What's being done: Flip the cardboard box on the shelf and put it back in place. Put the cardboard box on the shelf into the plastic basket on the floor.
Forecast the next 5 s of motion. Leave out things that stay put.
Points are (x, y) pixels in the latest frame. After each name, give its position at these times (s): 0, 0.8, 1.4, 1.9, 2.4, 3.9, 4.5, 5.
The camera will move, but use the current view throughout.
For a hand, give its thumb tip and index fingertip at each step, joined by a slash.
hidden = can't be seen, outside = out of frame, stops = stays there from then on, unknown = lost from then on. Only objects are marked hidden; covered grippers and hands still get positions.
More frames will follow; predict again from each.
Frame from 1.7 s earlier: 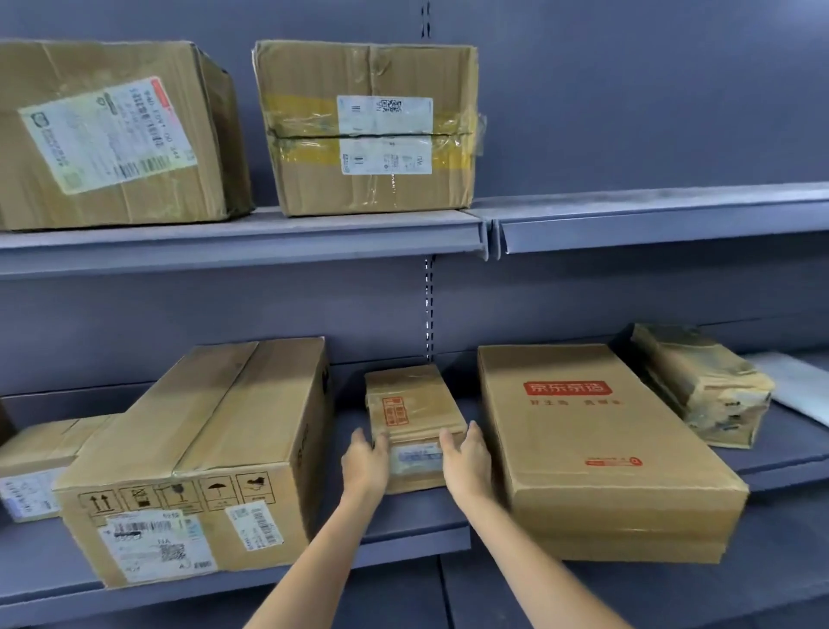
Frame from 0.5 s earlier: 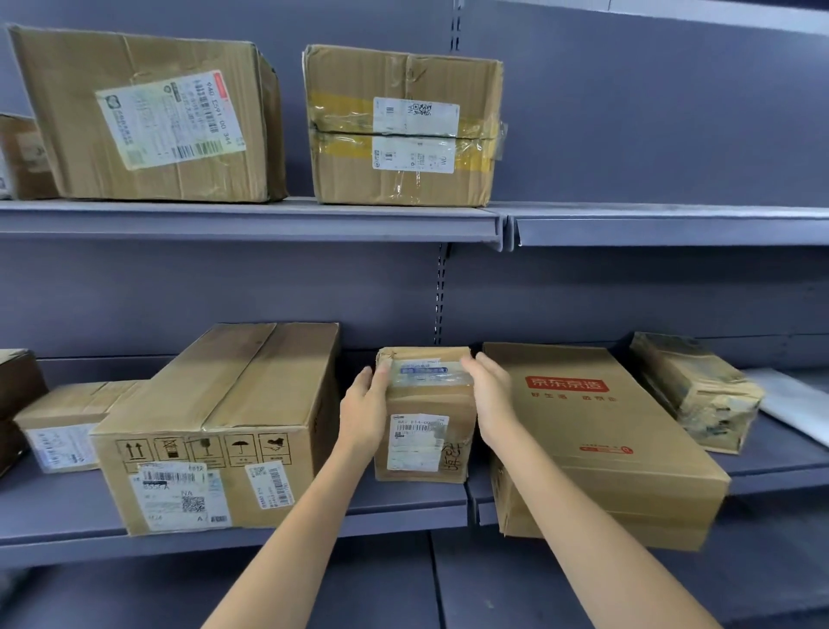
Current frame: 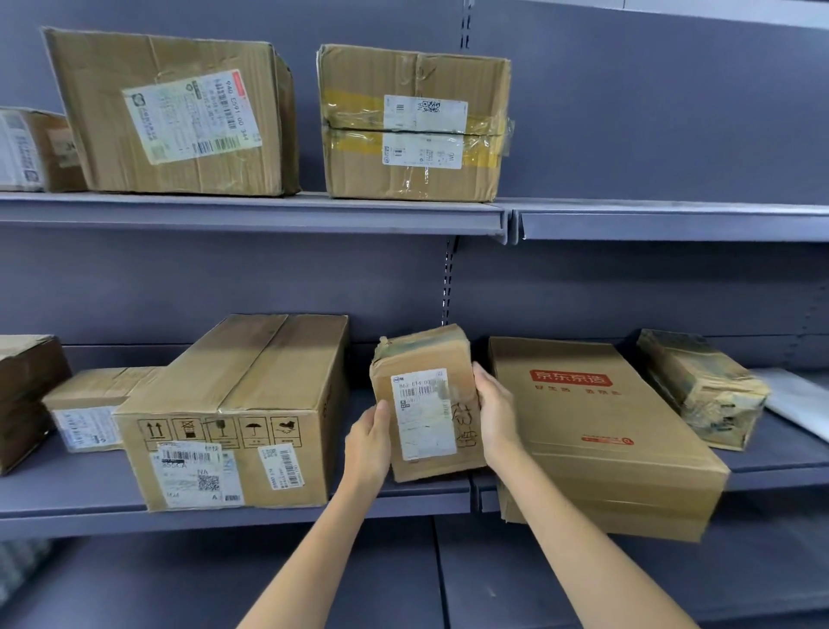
small cardboard box with white label and handwriting: (429, 405) (417, 398) (311, 589) outside outside outside outside outside
left hand: (383, 400)/(394, 402) (347, 396)/(358, 368) (267, 544)/(268, 525) outside outside outside outside outside
right hand: (472, 371)/(469, 360) (517, 382)/(505, 343) (455, 559)/(460, 496) outside outside outside outside outside

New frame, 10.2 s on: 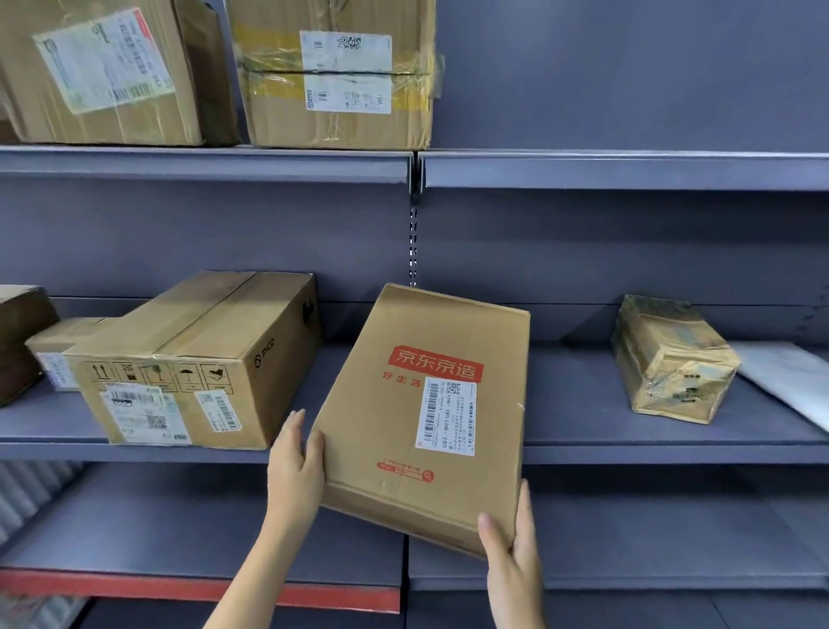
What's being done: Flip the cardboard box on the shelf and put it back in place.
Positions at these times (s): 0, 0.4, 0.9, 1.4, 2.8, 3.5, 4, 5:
large flat cardboard box with red logo: (427, 415) (410, 396) (407, 388) (397, 390) (436, 383) stops
narrow cardboard box with green printed tape: (674, 358) (674, 358) (674, 358) (674, 358) (681, 356) (644, 378) (618, 394) (671, 408)
left hand: (316, 428)/(302, 402) (324, 429)/(314, 393) (327, 392)/(310, 365) (436, 412)/(433, 388) (705, 345)/(684, 318) (637, 372)/(614, 368) (621, 396)/(617, 395) (655, 423)/(672, 414)
right hand: (480, 514)/(518, 471) (486, 432)/(505, 407) (476, 396)/(489, 384) (628, 447)/(629, 432) (726, 398)/(734, 380) (707, 391)/(698, 356) (693, 417)/(675, 386) (731, 429)/(751, 391)

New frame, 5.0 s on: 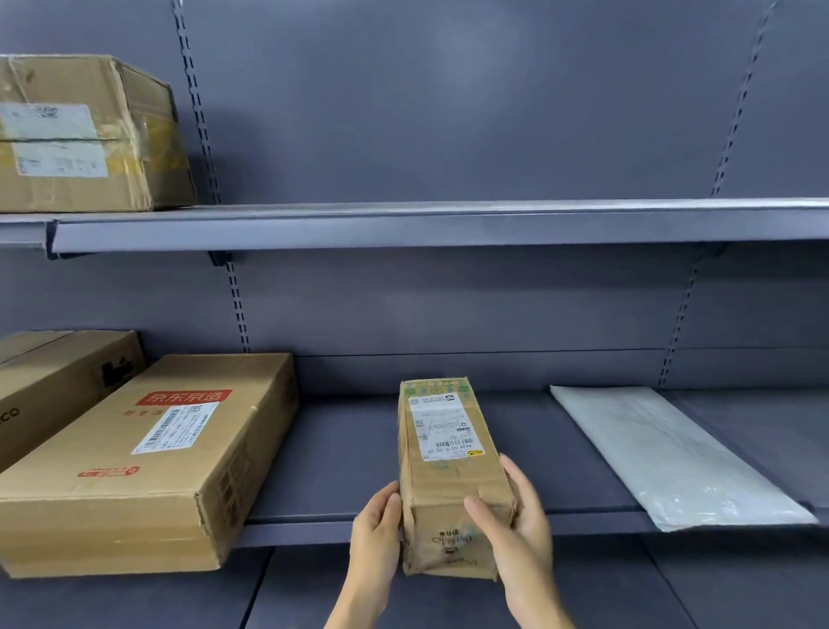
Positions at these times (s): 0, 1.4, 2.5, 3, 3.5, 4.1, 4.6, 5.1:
narrow cardboard box with green printed tape: (451, 473) (471, 457) (438, 444) (400, 446) (377, 455) (361, 420) (360, 412) (360, 413)
left hand: (398, 496)/(421, 485) (407, 416)/(380, 414) (419, 461)/(403, 421) (377, 464)/(364, 424) (362, 453)/(357, 422) (342, 403)/(336, 385) (375, 393)/(362, 362) (603, 448)/(592, 412)
right hand: (464, 504)/(493, 458) (521, 434)/(556, 435) (460, 519)/(458, 448) (415, 501)/(437, 437) (363, 504)/(406, 414) (340, 436)/(375, 384) (462, 460)/(482, 421) (685, 487)/(691, 454)

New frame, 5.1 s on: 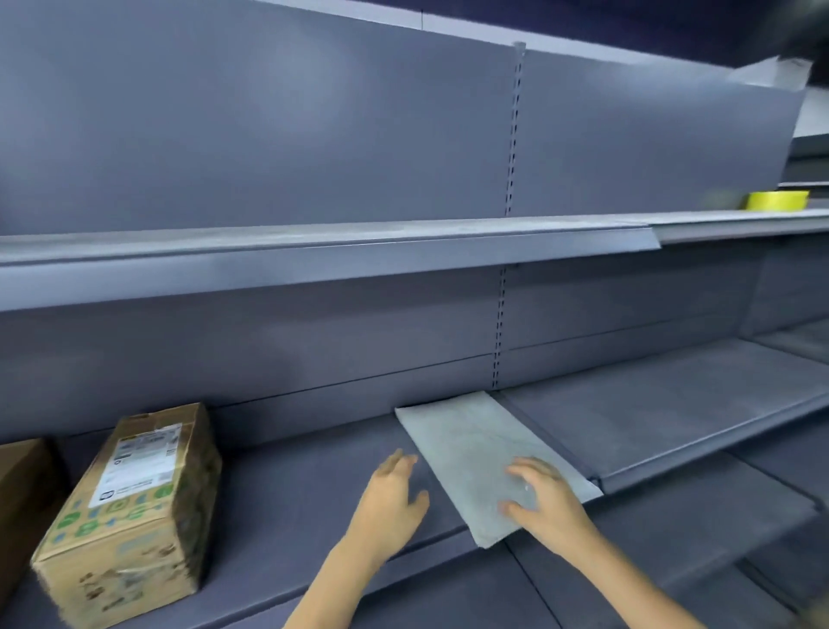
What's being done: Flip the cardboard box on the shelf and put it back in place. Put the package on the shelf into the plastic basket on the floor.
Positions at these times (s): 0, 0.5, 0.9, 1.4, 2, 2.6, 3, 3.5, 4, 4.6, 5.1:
white bubble mailer: (490, 460) (494, 459) (479, 482) (441, 453) (360, 585) outside outside outside outside outside outside
left hand: (422, 480)/(413, 441) (450, 512)/(453, 488) (425, 530)/(426, 496) (325, 524)/(298, 473) (204, 618)/(171, 576) outside outside unknown
right hand: (499, 498)/(503, 461) (520, 568)/(500, 485) (530, 568)/(493, 503) (520, 468)/(516, 458) (481, 503)/(469, 488) outside outside outside outside outside outside

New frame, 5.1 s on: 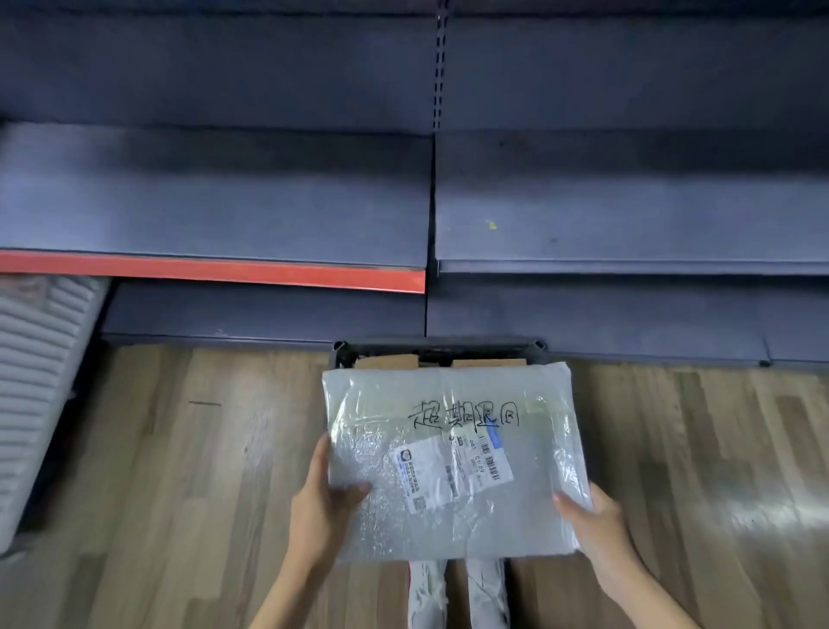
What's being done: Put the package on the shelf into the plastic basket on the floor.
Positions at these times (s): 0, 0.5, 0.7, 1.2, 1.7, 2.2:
white bubble mailer: (453, 462) (443, 430) (444, 410) stops
left hand: (373, 483)/(331, 430) (380, 446)/(357, 416) (386, 427)/(364, 402) (389, 423)/(365, 404) (388, 427)/(365, 406) (357, 447)/(338, 424)
right hand: (552, 493)/(551, 474) (517, 457)/(518, 441) (514, 439)/(513, 426) (505, 426)/(507, 420) (503, 436)/(522, 429) (510, 450)/(518, 447)

